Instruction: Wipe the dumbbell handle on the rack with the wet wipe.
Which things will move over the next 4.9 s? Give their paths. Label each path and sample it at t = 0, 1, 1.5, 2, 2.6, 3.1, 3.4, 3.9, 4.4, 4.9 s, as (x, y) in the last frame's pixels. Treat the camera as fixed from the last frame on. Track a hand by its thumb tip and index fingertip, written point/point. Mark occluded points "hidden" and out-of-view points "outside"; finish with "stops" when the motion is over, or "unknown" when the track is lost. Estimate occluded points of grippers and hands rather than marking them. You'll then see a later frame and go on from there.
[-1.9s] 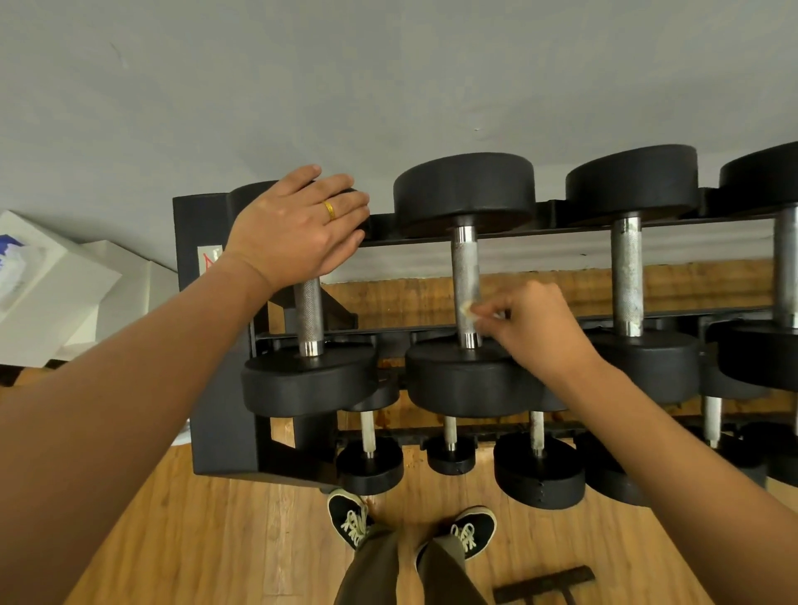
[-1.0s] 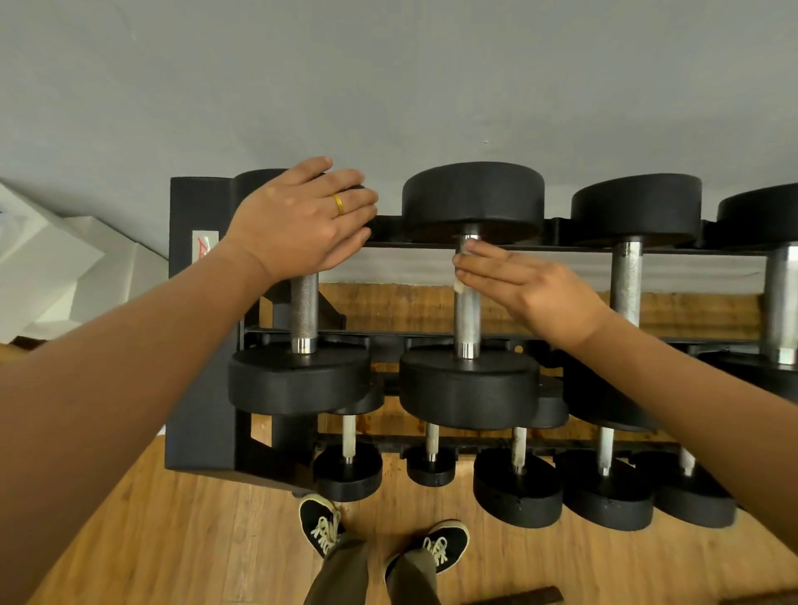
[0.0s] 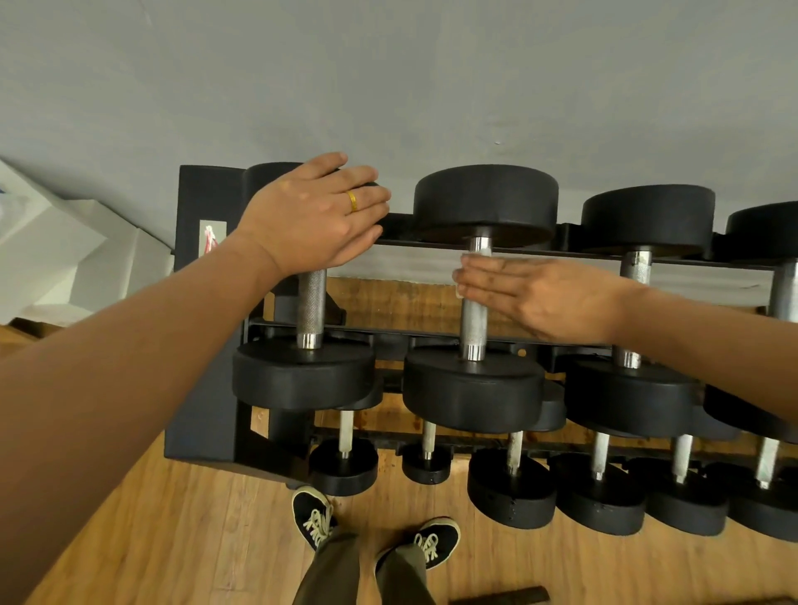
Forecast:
small crumpled white wet wipe: (459, 284) (456, 317) (456, 341) hidden hidden hidden hidden (456, 331) (466, 355) (511, 301)
left hand: (378, 217)/(381, 195) (377, 216)/(379, 192) (377, 217)/(378, 192) (361, 223)/(368, 180) (360, 216)/(360, 183) (360, 215)/(363, 184) (356, 216)/(358, 183) (376, 244)/(355, 182) (379, 242)/(359, 181) (428, 276)/(428, 228)
right hand: (523, 302)/(463, 281) (516, 342)/(462, 324) (483, 349)/(461, 329) (468, 316)/(448, 289) (457, 306)/(457, 285) (463, 338)/(457, 322) (480, 291)/(463, 265) (508, 357)/(460, 349) (515, 362)/(467, 359) (529, 313)/(516, 287)

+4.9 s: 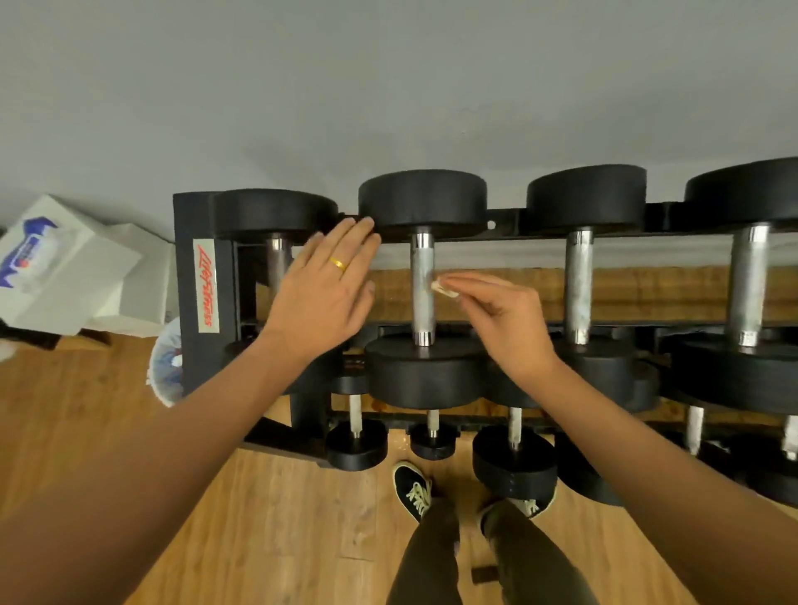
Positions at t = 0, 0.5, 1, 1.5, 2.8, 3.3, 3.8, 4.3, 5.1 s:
small crumpled white wet wipe: (444, 289) (640, 253) (594, 238) (597, 238) (600, 302) (595, 314) (611, 264) (605, 285) (592, 324)
left hand: (367, 273)/(366, 230) (474, 232)/(482, 199) (491, 232)/(488, 201) (490, 233)/(488, 204) (489, 250)/(488, 199) (491, 234)/(492, 200) stops
right hand: (461, 299)/(447, 276) (646, 262)/(645, 242) (598, 247)/(594, 235) (604, 245)/(596, 236) (596, 288)/(595, 278) (592, 306)/(588, 296) (612, 256)/(616, 242) (602, 272)/(604, 260) (595, 326)/(592, 316)

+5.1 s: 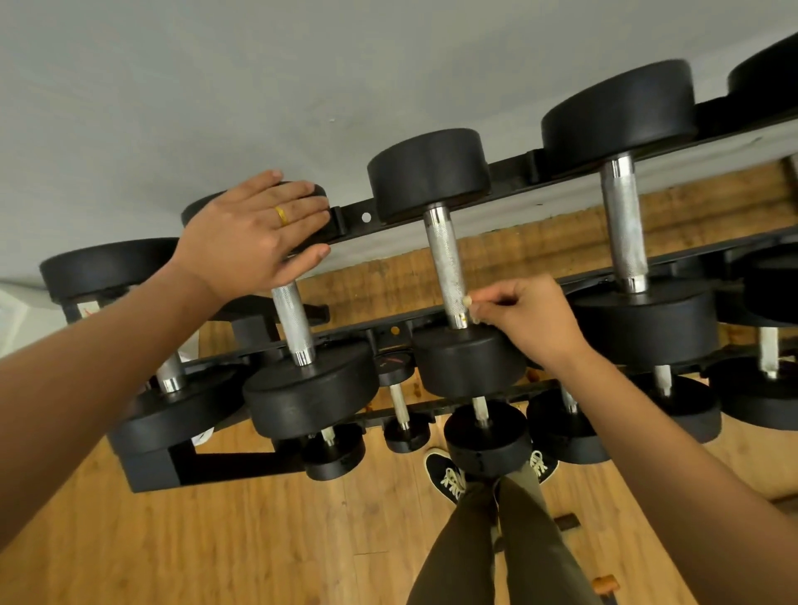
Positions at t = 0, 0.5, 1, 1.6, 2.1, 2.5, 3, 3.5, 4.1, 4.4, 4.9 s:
small crumpled white wet wipe: (469, 307) (449, 218) (460, 260) (463, 307) (447, 217) (455, 269) (458, 309) (430, 237) (425, 245) (430, 266) (425, 246)
right hand: (474, 307)/(467, 298) (452, 216)/(450, 207) (459, 252)/(456, 251) (466, 310)/(464, 309) (450, 217)/(447, 214) (456, 270)/(459, 284) (464, 310)/(462, 307) (486, 255)/(439, 251) (491, 243)/(431, 247) (500, 260)/(438, 271) (484, 274)/(431, 253)

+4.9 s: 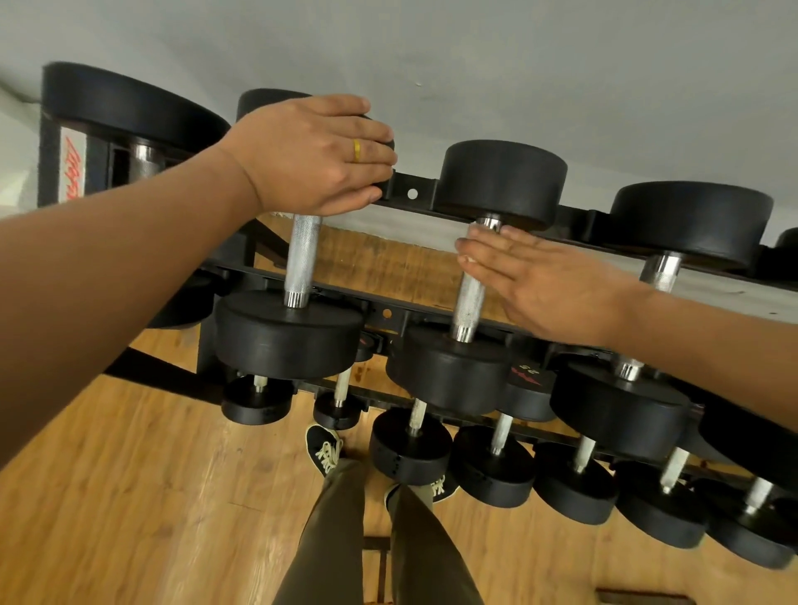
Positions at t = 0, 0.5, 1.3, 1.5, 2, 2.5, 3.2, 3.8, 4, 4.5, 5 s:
small crumpled white wet wipe: (464, 250) (466, 240) hidden hidden hidden hidden hidden (466, 232) (487, 251) (723, 300) (687, 281)
left hand: (379, 181)/(386, 153) (379, 182)/(385, 154) (378, 180)/(385, 155) (380, 180)/(388, 152) (376, 180)/(378, 153) (357, 164)/(372, 126) (361, 163)/(377, 134) (359, 159)/(375, 131) (360, 163)/(371, 139) (561, 238)/(574, 197) (550, 248)/(560, 210)
right hand: (505, 302)/(466, 259) (466, 305)/(457, 251) (449, 293)/(451, 252) (440, 329)/(439, 298) (456, 309)/(449, 265) (481, 314)/(448, 270) (494, 344)/(443, 320) (515, 300)/(458, 242) (504, 297)/(493, 234) (728, 317)/(735, 279) (691, 286)/(694, 270)

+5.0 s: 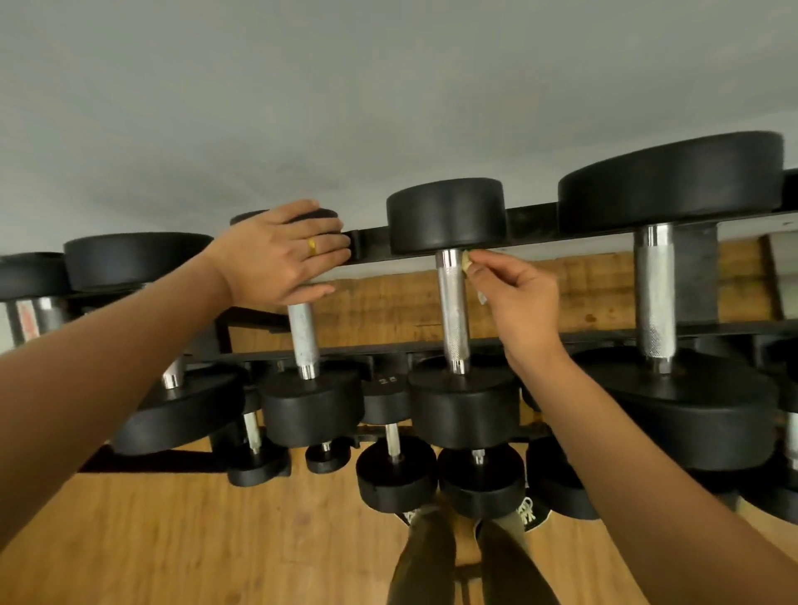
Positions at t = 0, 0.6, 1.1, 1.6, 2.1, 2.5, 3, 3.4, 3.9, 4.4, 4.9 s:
small crumpled white wet wipe: (469, 266) (465, 257) (465, 274) (470, 284) (475, 293) (468, 333) (465, 263) (463, 268) (466, 319) (467, 355) (468, 313)
right hand: (474, 270)/(473, 254) (470, 266)/(472, 250) (470, 274)/(464, 261) (472, 284)/(467, 270) (472, 301)/(474, 267) (470, 340)/(466, 330) (470, 268)/(469, 251) (471, 273)/(467, 257) (470, 323)/(465, 306) (472, 355)/(468, 351) (472, 314)/(469, 305)

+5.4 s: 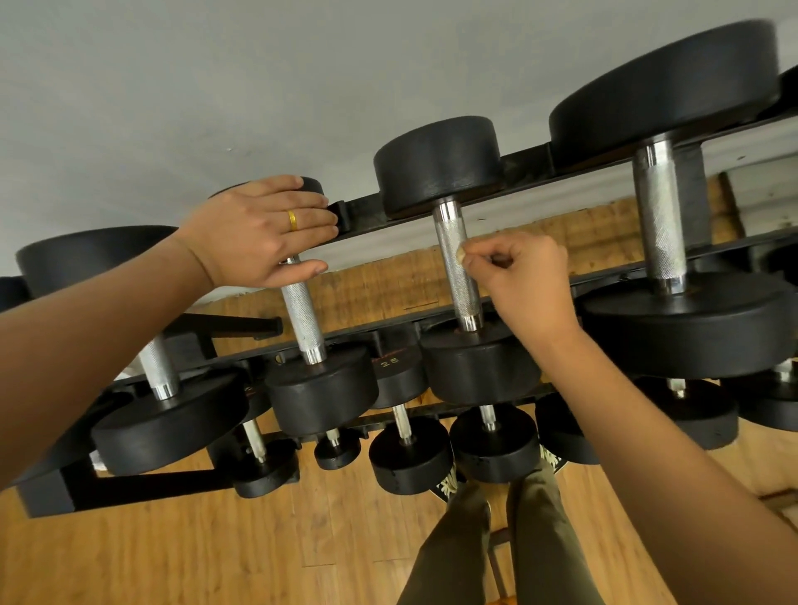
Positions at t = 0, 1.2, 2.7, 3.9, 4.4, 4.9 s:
small crumpled white wet wipe: (461, 254) (472, 312) (463, 280) (437, 211) (431, 222) hidden
left hand: (325, 253)/(331, 217) (327, 250)/(332, 215) (327, 242)/(330, 209) (368, 361)/(354, 333) (366, 385)/(364, 355) (365, 383)/(363, 354)
right hand: (467, 256)/(462, 247) (477, 311)/(476, 307) (470, 283)/(466, 287) (478, 237)/(447, 228) (489, 228)/(439, 231) (501, 243)/(449, 258)

